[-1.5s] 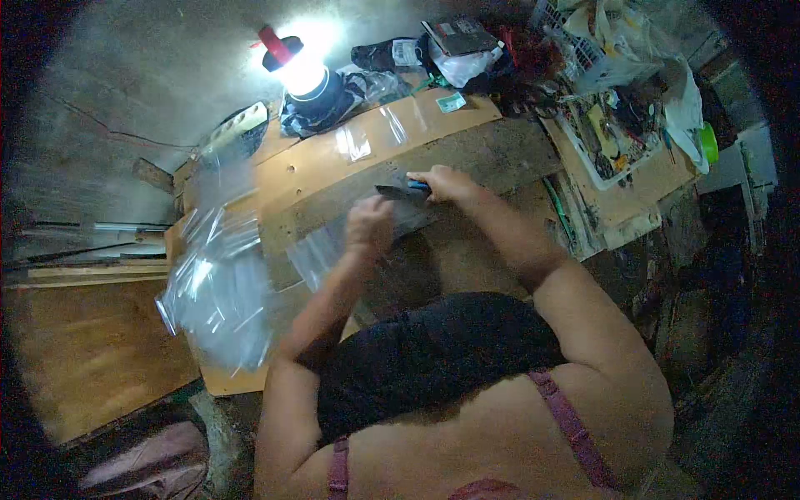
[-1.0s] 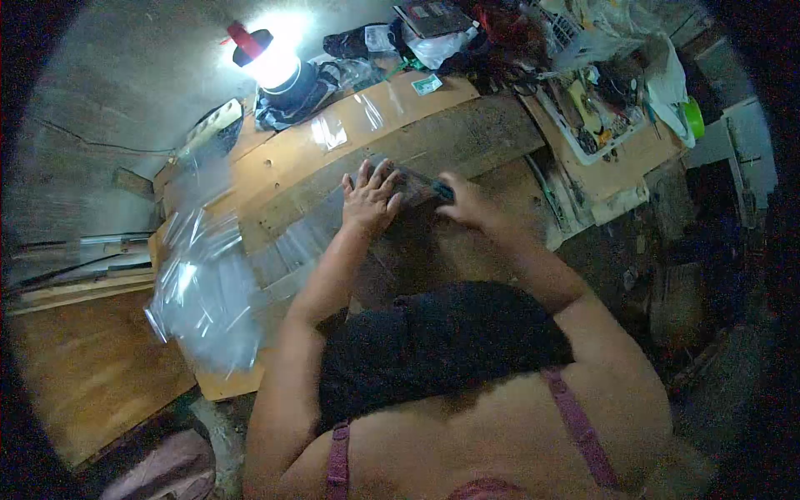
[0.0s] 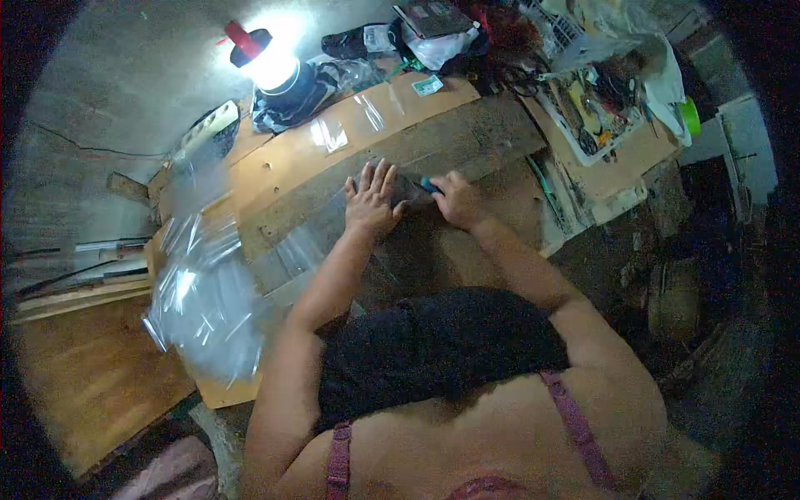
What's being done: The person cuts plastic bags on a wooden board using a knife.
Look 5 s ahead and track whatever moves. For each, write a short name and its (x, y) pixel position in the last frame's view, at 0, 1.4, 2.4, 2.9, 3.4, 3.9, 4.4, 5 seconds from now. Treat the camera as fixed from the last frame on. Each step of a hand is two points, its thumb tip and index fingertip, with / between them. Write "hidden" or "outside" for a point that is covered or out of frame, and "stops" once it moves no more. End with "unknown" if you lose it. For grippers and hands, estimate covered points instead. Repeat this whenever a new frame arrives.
blue-handled knife: (419, 182) (374, 176) (486, 190) (416, 196) (462, 177) (369, 239) (349, 204) (375, 201)
long clear plastic bag strip: (325, 232) (337, 246) (407, 252) (375, 285) (387, 271) (399, 293) (386, 286) (379, 278)
clear plastic bag piece: hidden (286, 189) (303, 164) stops
left hand: (402, 201)/(392, 166) (316, 145)/(321, 131) (288, 236)/(309, 202) (354, 274)/(373, 245) (356, 274)/(352, 273) (369, 266)/(364, 264) (358, 261)/(354, 255) (347, 265)/(345, 257)
right hand: (436, 197)/(434, 183) (380, 202)/(397, 181) (483, 210)/(478, 196) (406, 234)/(406, 219) (416, 234)/(421, 211) (401, 254)/(406, 224) (393, 236)/(396, 203) (410, 255)/(408, 213)

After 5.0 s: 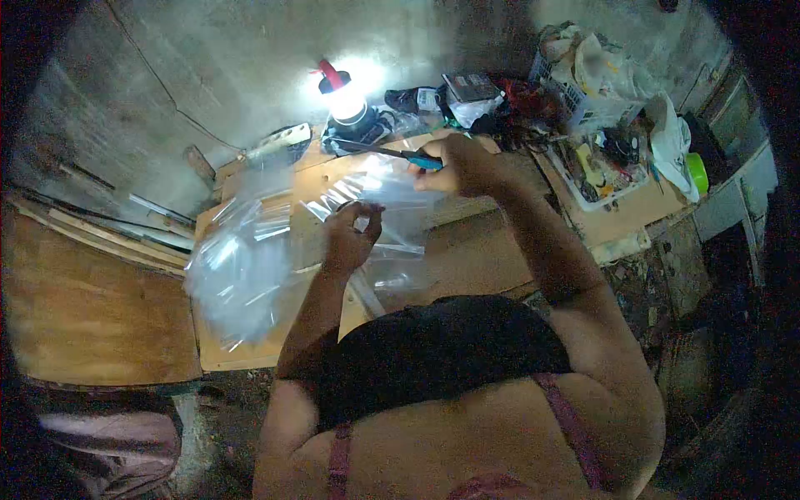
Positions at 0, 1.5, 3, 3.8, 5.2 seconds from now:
blue-handled knife: (404, 155) (450, 178) (473, 234) (456, 210) (444, 172)
long clear plastic bag strip: (398, 219) (402, 215) (377, 219) (373, 217) (389, 224)
left hand: (378, 214)/(378, 209) (373, 216)/(368, 210) (435, 209)/(438, 192) (436, 214)/(432, 186) (366, 161)/(364, 146)
right hand: (419, 189)/(422, 170) (446, 190)/(446, 189) (485, 247)/(484, 227) (466, 222)/(465, 209) (448, 189)/(450, 186)

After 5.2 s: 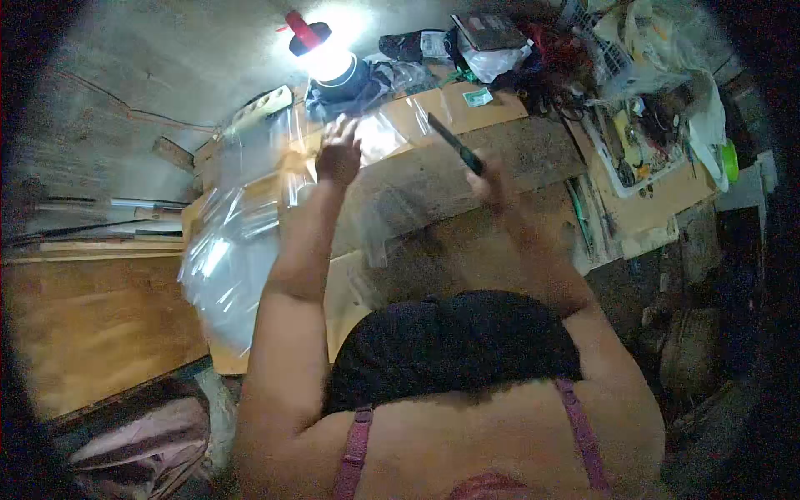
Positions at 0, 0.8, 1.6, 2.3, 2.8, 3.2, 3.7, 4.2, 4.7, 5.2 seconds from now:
blue-handled knife: (461, 150) (544, 247) (491, 176) (418, 189) (413, 130) (523, 62) (528, 131) (520, 149) (493, 162) (467, 166)
long clear plastic bag strip: (394, 219) (452, 273) (419, 233) (416, 245) (403, 211) (427, 193) (446, 198) (447, 212) (423, 208) (417, 211)
left hand: (359, 140)/(355, 121) (308, 151)/(365, 126) (402, 243)/(395, 234) (393, 213)/(395, 210) (393, 210)/(390, 205) (384, 209)/(381, 206) (398, 212)/(392, 210) (415, 222)/(410, 223) (387, 206)/(378, 202) (380, 210)/(371, 205)
right hand: (467, 173)/(468, 169) (542, 261)/(537, 259) (448, 207)/(461, 192) (440, 212)/(445, 193) (440, 163)/(455, 139) (509, 109)/(516, 103) (516, 151)/(511, 152) (505, 165)/(507, 169) (486, 173)/(491, 177) (477, 181)/(480, 169)

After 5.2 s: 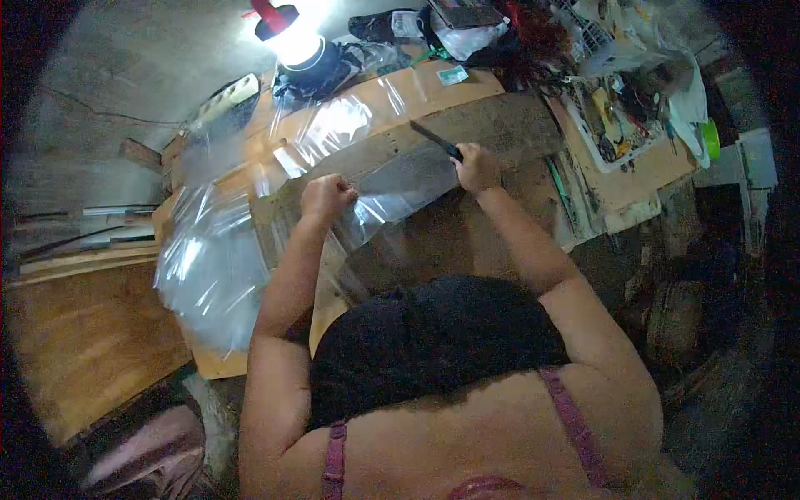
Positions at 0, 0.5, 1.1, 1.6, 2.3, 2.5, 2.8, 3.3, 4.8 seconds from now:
blue-handled knife: (444, 145) (443, 157) (462, 167) (487, 201) (465, 140) (452, 136) (435, 147) (469, 171) (469, 196)
long clear plastic bag strip: (394, 194) (390, 190) (362, 201) (358, 204) (356, 200) (353, 200) (372, 203) (416, 194) (389, 248)
clear plastic bag piece: hidden hidden hidden hidden hidden (391, 176) (329, 120) (321, 129) (321, 129)
left hand: (355, 195)/(345, 190) (344, 188)/(333, 185) (449, 180)/(444, 154) (447, 180)/(447, 153) (444, 176)/(438, 145) (431, 164)/(430, 146) (371, 83)/(374, 63) (369, 158)/(441, 173) (364, 245)/(351, 239)
right hand: (455, 160)/(458, 147) (459, 172)/(444, 147) (475, 184)/(473, 151) (503, 216)/(501, 198) (470, 154)/(471, 141) (452, 148)/(460, 134) (436, 168)/(453, 151) (487, 158)/(489, 153) (425, 229)/(438, 222)

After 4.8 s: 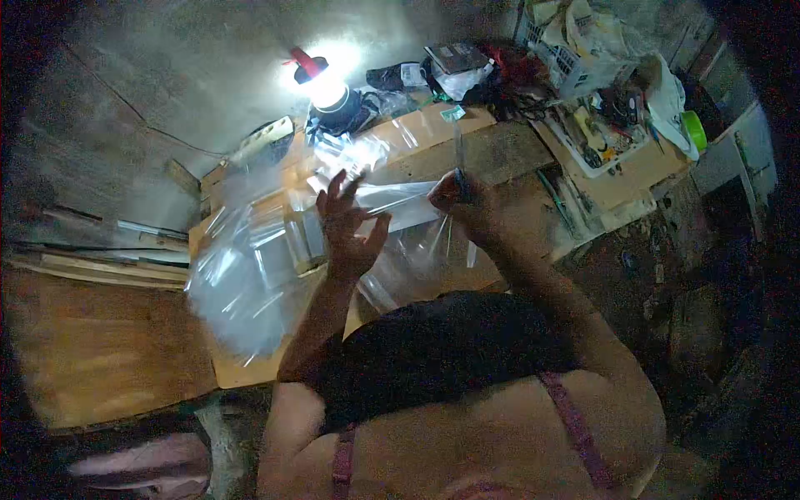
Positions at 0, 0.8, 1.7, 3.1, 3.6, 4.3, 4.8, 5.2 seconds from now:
blue-handled knife: (459, 172) (460, 151) (384, 177) (431, 162) (442, 179) (467, 191) (474, 206) (466, 192)
long clear plastic bag strip: (402, 212) (406, 199) (400, 228) (396, 201) (393, 206) (370, 217) stops
left hand: (384, 208)/(374, 202) (385, 198)/(382, 190) (390, 192)/(388, 185) (357, 212)/(345, 212) (358, 213)/(344, 207) (444, 196)/(444, 173) stops
right hand: (429, 199)/(439, 195) (426, 182)/(434, 157) (408, 175)/(411, 170) (441, 173)/(446, 168) (455, 190)/(442, 169) (470, 205)/(475, 173) (486, 218)/(481, 204) (477, 203)/(475, 190)

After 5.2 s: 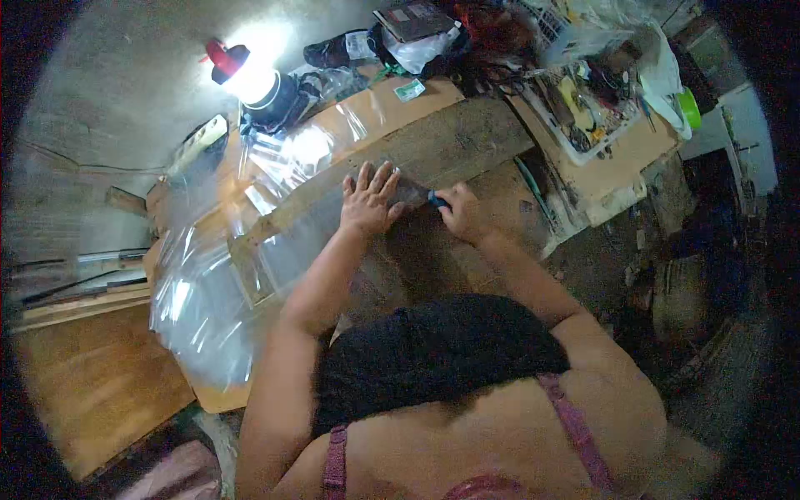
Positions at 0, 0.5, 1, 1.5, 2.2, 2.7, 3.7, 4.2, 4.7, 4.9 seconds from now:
blue-handled knife: (428, 195) (406, 152) (394, 165) (447, 250) (465, 198) (406, 221) (321, 245) (291, 221) (429, 79) (441, 118)
long clear plastic bag strip: (312, 231) (306, 236) (326, 258) (419, 301) (380, 274) (362, 275) (343, 281) (323, 273) (349, 225) (362, 210)
clear plastic bag piece: hidden (349, 201) (279, 156) (280, 175) stops
left hand: (398, 206)/(396, 170) (381, 190)/(381, 169) (319, 138)/(305, 111) (244, 176)/(318, 149) (297, 221)/(328, 192) (307, 247)/(346, 240) (319, 260)/(313, 258) (304, 252)/(299, 241) (322, 244)/(324, 244) (316, 238)/(305, 225)
right hand: (441, 208)/(438, 192) (409, 169)/(417, 152) (402, 178)/(407, 168) (441, 256)/(451, 254) (435, 226)/(441, 199) (375, 254)/(391, 217) (341, 244)/(335, 219) (312, 228)/(315, 209) (417, 102)/(430, 103) (434, 136)/(427, 134)

